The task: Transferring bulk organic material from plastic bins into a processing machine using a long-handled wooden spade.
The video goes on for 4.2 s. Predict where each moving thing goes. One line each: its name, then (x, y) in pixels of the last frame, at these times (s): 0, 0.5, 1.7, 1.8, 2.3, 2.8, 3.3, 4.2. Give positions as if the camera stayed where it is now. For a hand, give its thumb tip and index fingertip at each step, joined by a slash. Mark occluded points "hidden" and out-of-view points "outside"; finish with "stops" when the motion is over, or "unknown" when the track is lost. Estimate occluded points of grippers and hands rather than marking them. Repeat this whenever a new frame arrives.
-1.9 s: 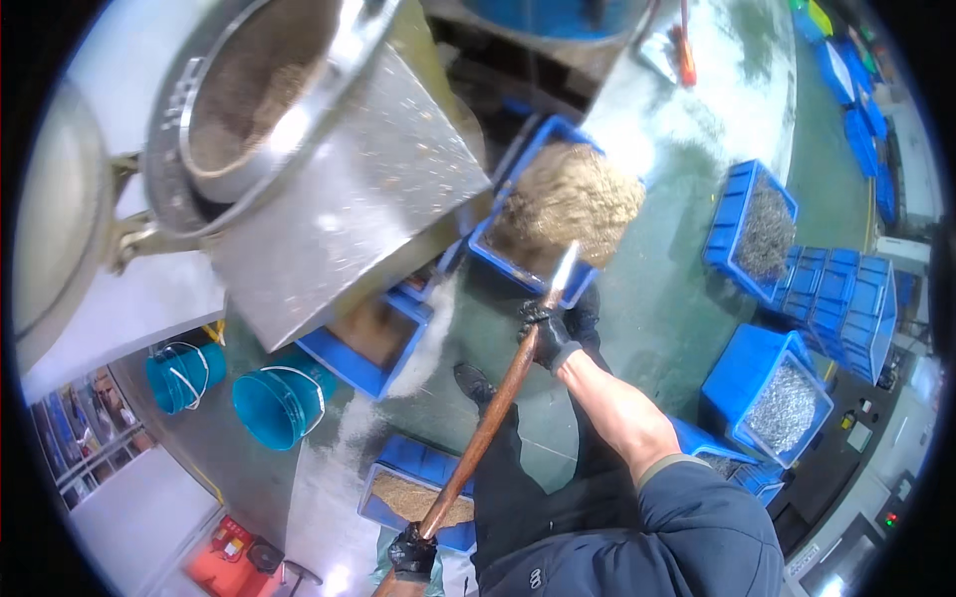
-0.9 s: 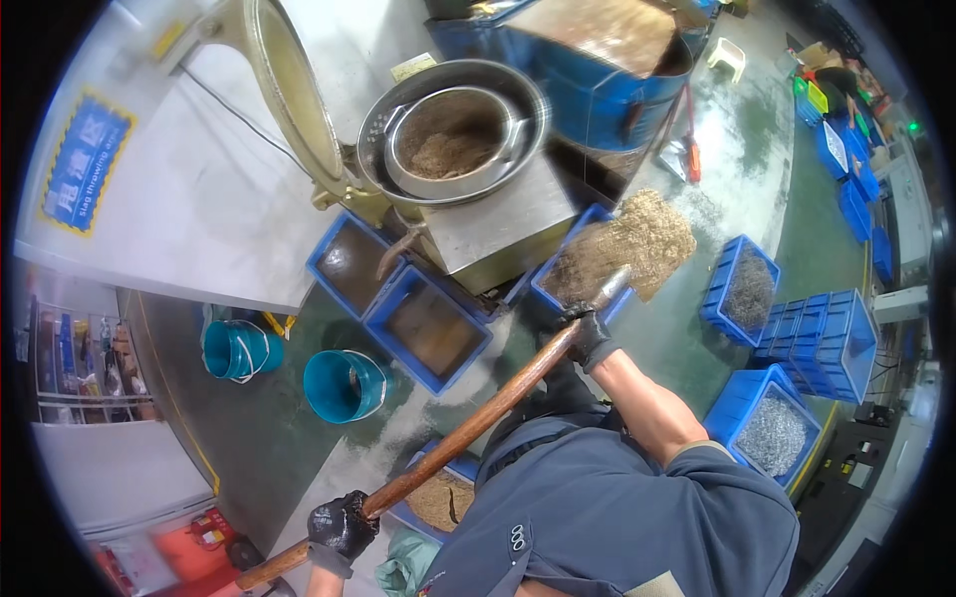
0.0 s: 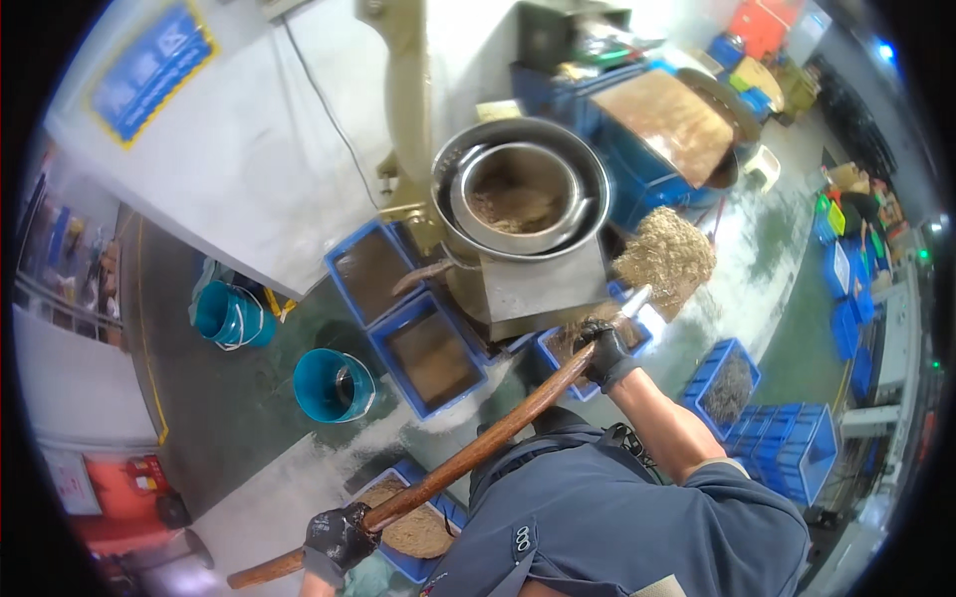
long wooden-handled spade: (559, 384) (481, 326) (513, 366) (527, 390) (525, 425) (592, 341) (532, 388) (564, 410)
left hand: (378, 530)/(369, 523) (450, 543)/(441, 538) (454, 541)/(443, 534) (450, 548)/(439, 540) (443, 470)/(442, 465) (608, 334)/(602, 329) (498, 444)/(499, 406) (485, 500)/(472, 493)
right hand: (593, 318)/(593, 323) (483, 233)/(469, 252) (523, 321)/(506, 321) (546, 353)/(525, 349) (556, 389)/(547, 390) (585, 325)/(568, 322) (520, 367)/(509, 361) (554, 392)/(547, 400)

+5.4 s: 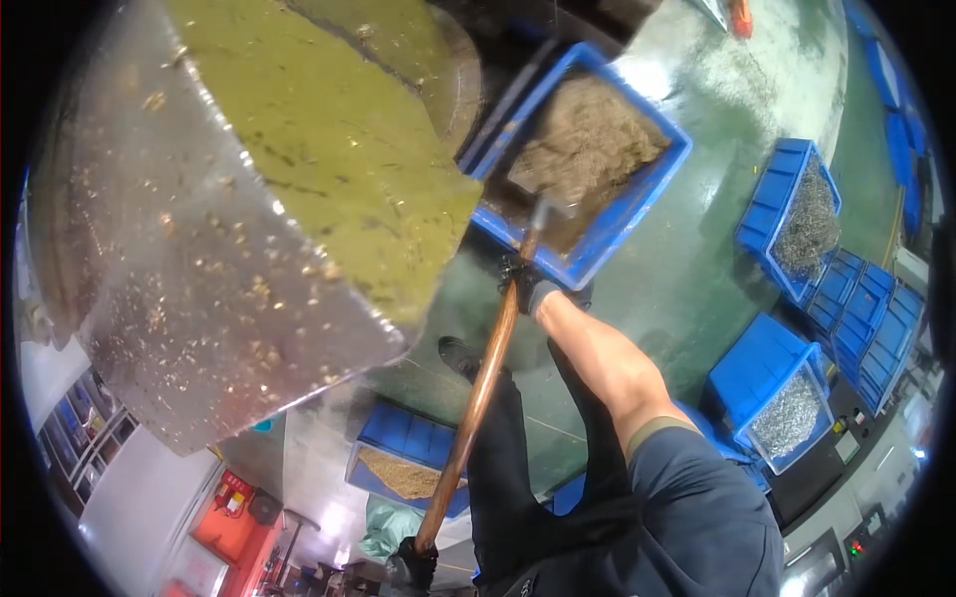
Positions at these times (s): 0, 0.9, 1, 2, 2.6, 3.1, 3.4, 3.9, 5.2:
long wooden-handled spade: (502, 328) (526, 373) (520, 374) outside outside outside (169, 523) (175, 544) (145, 566)
left hand: (433, 543)/(422, 550) (428, 583)/(438, 589) (431, 584)/(441, 590) outside outside outside outside outside outside
right hand: (515, 267)/(516, 267) (514, 335)/(510, 336) (515, 338)/(511, 337) (445, 475)/(442, 485) (359, 582)/(372, 595) (72, 462)/(96, 486) (62, 353)/(80, 381) (95, 340)/(103, 381) (75, 446)/(80, 450)

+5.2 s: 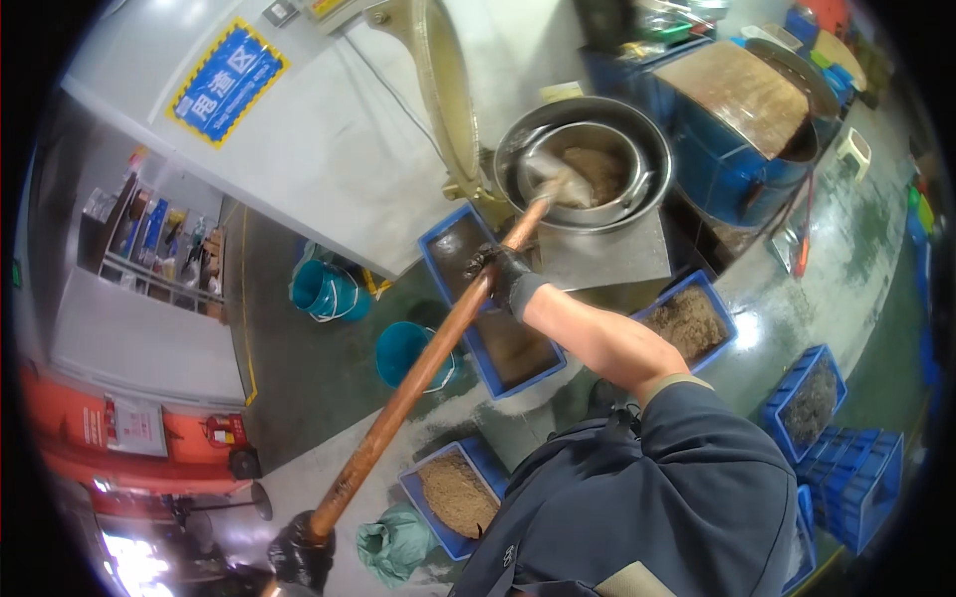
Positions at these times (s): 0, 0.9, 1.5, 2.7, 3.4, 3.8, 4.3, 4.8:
long wooden-handled spade: (471, 301) (562, 387) (688, 308) (608, 418) (599, 409) (599, 394) (631, 384) (632, 403)
left hand: (289, 515)/(301, 519) (468, 404)/(469, 397) (700, 292)/(695, 284) (519, 483)/(524, 459) (500, 452)/(509, 438) (489, 449)/(488, 437) (542, 458)/(525, 451) (551, 483)/(543, 479)
right hand: (480, 247)/(482, 250) (597, 361)/(585, 358) (673, 305)/(662, 300) (649, 395)/(630, 403) (720, 454)/(704, 452) (726, 497)/(713, 495) (676, 376)/(670, 378) (649, 375)/(648, 377)

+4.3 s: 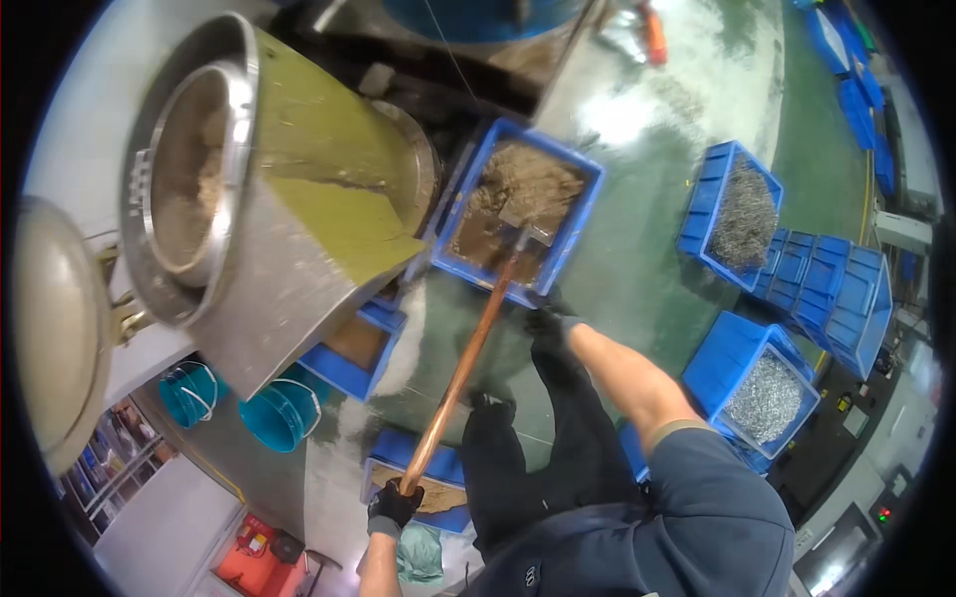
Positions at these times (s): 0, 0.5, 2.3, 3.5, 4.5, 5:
long wooden-handled spade: (481, 331) (503, 337) (395, 525) (236, 525) (260, 446) (372, 494)
left hand: (420, 493)/(402, 488) (458, 486)/(450, 484) outside outside outside (413, 586)/(406, 579)
right hand: (536, 296)/(531, 300) (510, 281)/(509, 285) (413, 414)/(407, 420) (192, 365)/(198, 378) (205, 363)/(209, 371) (329, 480)/(325, 465)

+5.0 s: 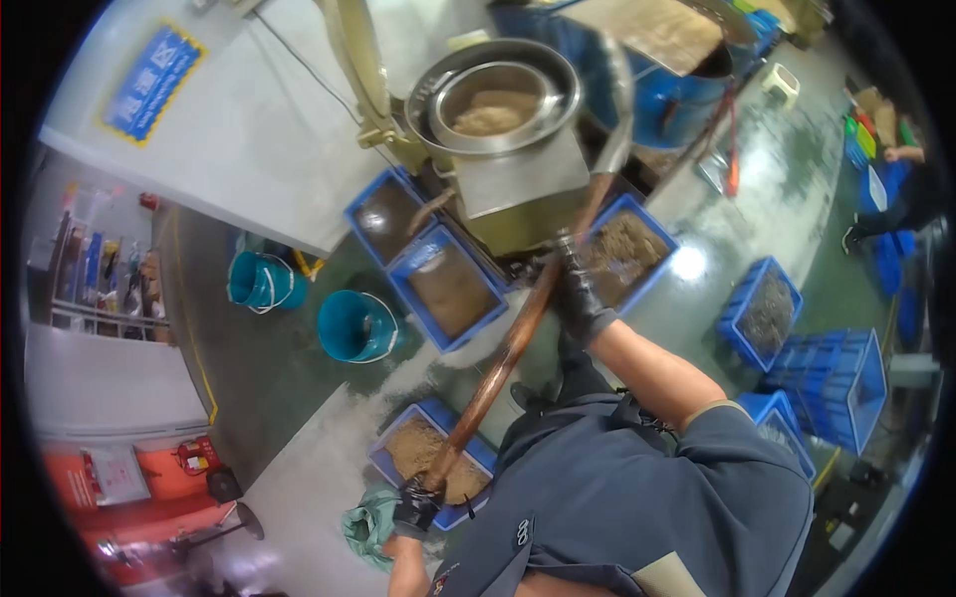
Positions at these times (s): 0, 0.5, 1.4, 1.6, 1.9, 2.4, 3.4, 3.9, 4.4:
long wooden-handled spade: (538, 301) (533, 307) (532, 322) (564, 312) (541, 318) (554, 314) (579, 342) (571, 348) (561, 353)
left hand: (446, 485)/(440, 478) (470, 324)/(467, 320) (456, 400)/(445, 373) (493, 379)/(483, 368) (482, 402)/(478, 389) (498, 420)/(484, 428) (510, 465)/(499, 463) (482, 490)/(474, 492) (387, 506)/(390, 508)
right hand: (554, 245)/(537, 253) (553, 283)/(538, 290) (532, 299)/(526, 301) (568, 289)/(564, 291) (568, 290)/(560, 296) (585, 327)/(574, 335) (583, 313)/(583, 312) (583, 317)/(583, 316) (579, 308)/(580, 310)

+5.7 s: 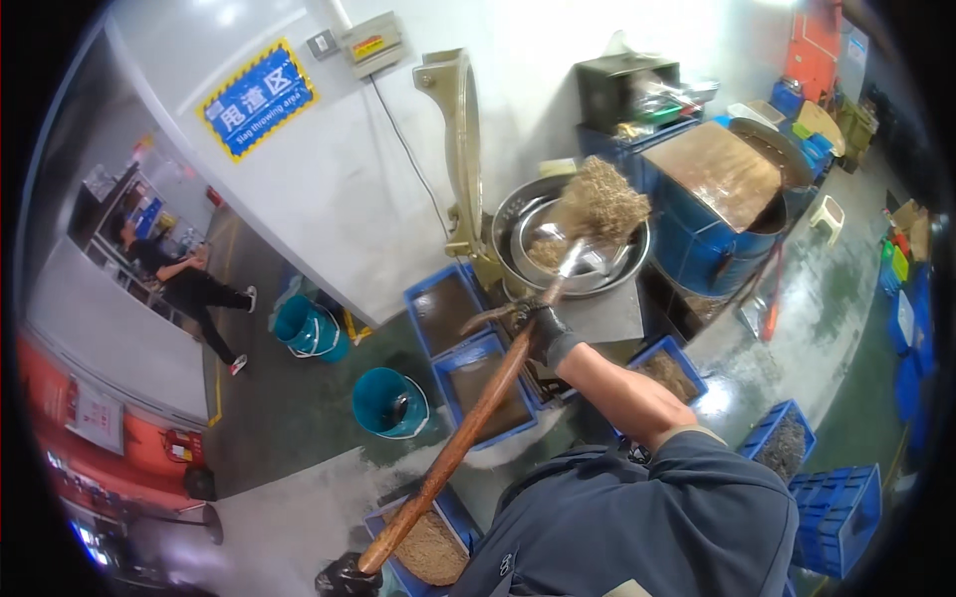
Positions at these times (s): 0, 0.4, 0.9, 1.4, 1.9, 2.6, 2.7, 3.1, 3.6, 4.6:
long wooden-handled spade: (515, 355) (520, 358) (520, 383) (568, 429) (580, 452) (588, 467) (583, 471) (602, 446) (598, 457) (602, 463)
left hand: (379, 570)/(370, 568) (458, 550)/(445, 544) (464, 560)/(457, 561) (438, 556)/(432, 549) (464, 489)/(467, 476) (506, 534)/(509, 506) (500, 543)/(501, 516) (516, 514)/(518, 494) (517, 529)/(505, 523) (520, 531)/(515, 530)
right hand: (524, 298)/(522, 305) (526, 290)/(513, 306) (522, 324)/(517, 331) (598, 390)/(582, 392) (600, 429)/(588, 430) (601, 435)/(596, 440) (595, 438)/(591, 444) (609, 432)/(598, 440) (616, 452)/(611, 459) (612, 445)/(611, 445)

